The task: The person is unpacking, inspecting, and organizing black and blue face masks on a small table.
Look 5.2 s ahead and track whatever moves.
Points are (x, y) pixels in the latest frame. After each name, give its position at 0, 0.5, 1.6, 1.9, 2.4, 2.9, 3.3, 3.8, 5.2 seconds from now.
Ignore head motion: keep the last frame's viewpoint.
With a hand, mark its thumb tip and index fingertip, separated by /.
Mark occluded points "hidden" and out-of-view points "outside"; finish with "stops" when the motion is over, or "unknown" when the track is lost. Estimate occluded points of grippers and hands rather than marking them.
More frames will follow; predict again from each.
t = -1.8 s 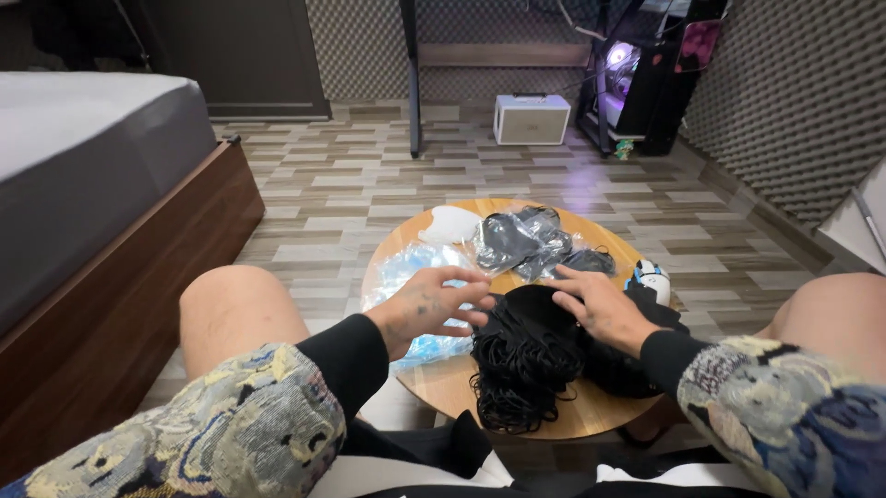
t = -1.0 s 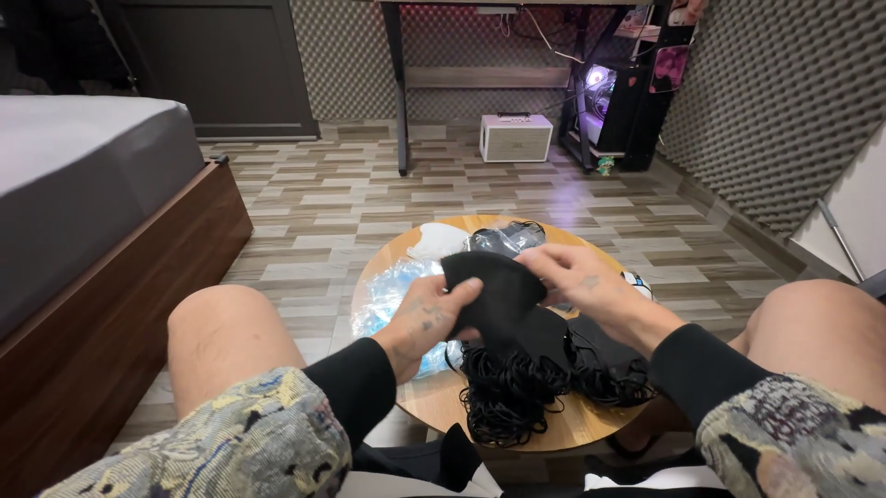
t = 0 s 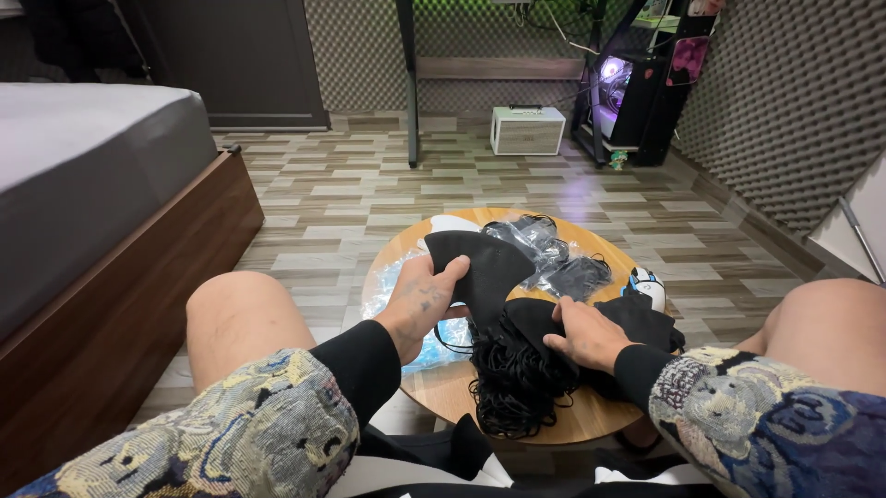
black fabric face mask: (485, 268) (491, 270) (487, 269) (476, 262) (517, 278) (520, 283) (489, 247) (477, 220) (467, 237)
black fabric face mask: (533, 324) (537, 325) (541, 268) (522, 274) (534, 267) (534, 274) (500, 235) (484, 193) (480, 199)
white and blue computer mouse: (647, 288) (647, 288) (647, 288) (647, 288) (647, 288) (647, 288) (663, 294) (673, 299) (638, 292)
left hand: (472, 249)/(473, 263) (474, 254)/(474, 268) (470, 238)/(502, 272) (501, 260)/(513, 269) (490, 223)/(516, 233) (493, 219)/(517, 243) (487, 225)/(486, 245) (459, 206)/(475, 218) (452, 218)/(461, 220)
right hand: (548, 340)/(557, 320) (547, 346)/(556, 311) (544, 275)/(543, 270) (519, 281)/(534, 251) (562, 257)/(544, 259) (562, 260)/(543, 250) (600, 255)/(601, 257) (662, 304)/(685, 284) (635, 302)/(639, 278)

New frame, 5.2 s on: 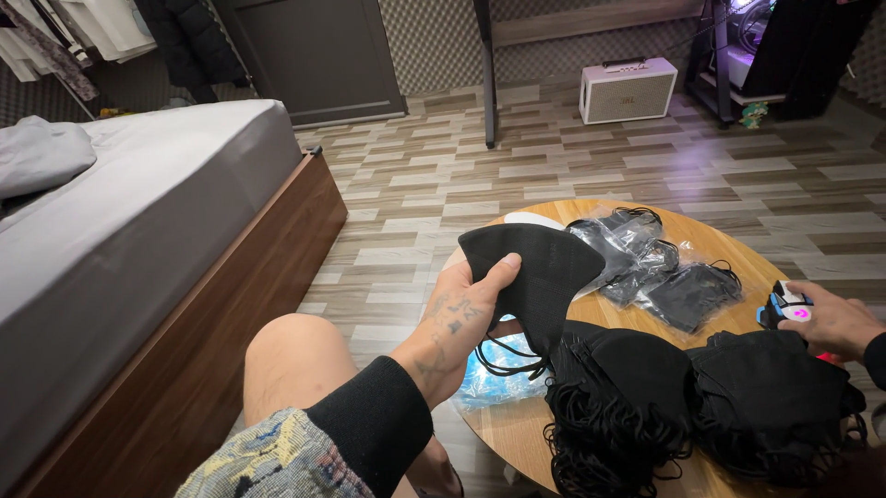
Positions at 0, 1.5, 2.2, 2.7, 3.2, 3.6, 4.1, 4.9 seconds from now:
black fabric face mask: (537, 274) (535, 277) (534, 280) (536, 281) (535, 283) (535, 284) (545, 292) (539, 295)
black fabric face mask: (540, 274) (538, 277) (537, 280) (537, 281) (537, 283) (536, 284) (548, 292) (543, 295)
white and blue computer mouse: (788, 306) (784, 304) (782, 304) (781, 304) (782, 303) (782, 303) (784, 324) (784, 324)
left hand: (515, 256)/(529, 253) (512, 263)/(530, 264) (511, 266)/(528, 265) (511, 268)/(529, 268) (511, 270)/(531, 272) (510, 270)/(529, 276) (523, 279)/(544, 288) (523, 270)/(535, 283)
right hand: (782, 321)/(789, 287) (773, 319)/(793, 284) (772, 320)/(790, 284) (772, 322)/(792, 285) (772, 317)/(784, 285) (771, 316)/(784, 285) (744, 268)/(751, 248) (605, 386)/(619, 345)

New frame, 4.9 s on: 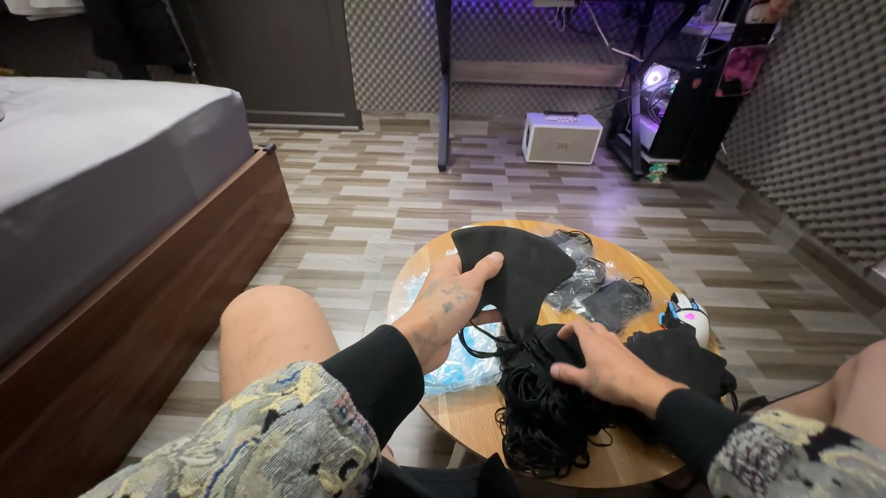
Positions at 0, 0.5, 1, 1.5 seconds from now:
black fabric face mask: (519, 270) (518, 280) (514, 294) (511, 308)
black fabric face mask: (522, 270) (520, 280) (517, 294) (514, 308)
black fabric face mask: (565, 353) (565, 353) (586, 353) (639, 323)
left hand: (510, 245)/(513, 262) (510, 256)/(509, 270) (510, 271)/(507, 286) (492, 293)/(510, 304)
right hand: (552, 372)/(564, 339) (555, 357)/(567, 327) (572, 325)/(579, 321) (640, 275)/(632, 280)

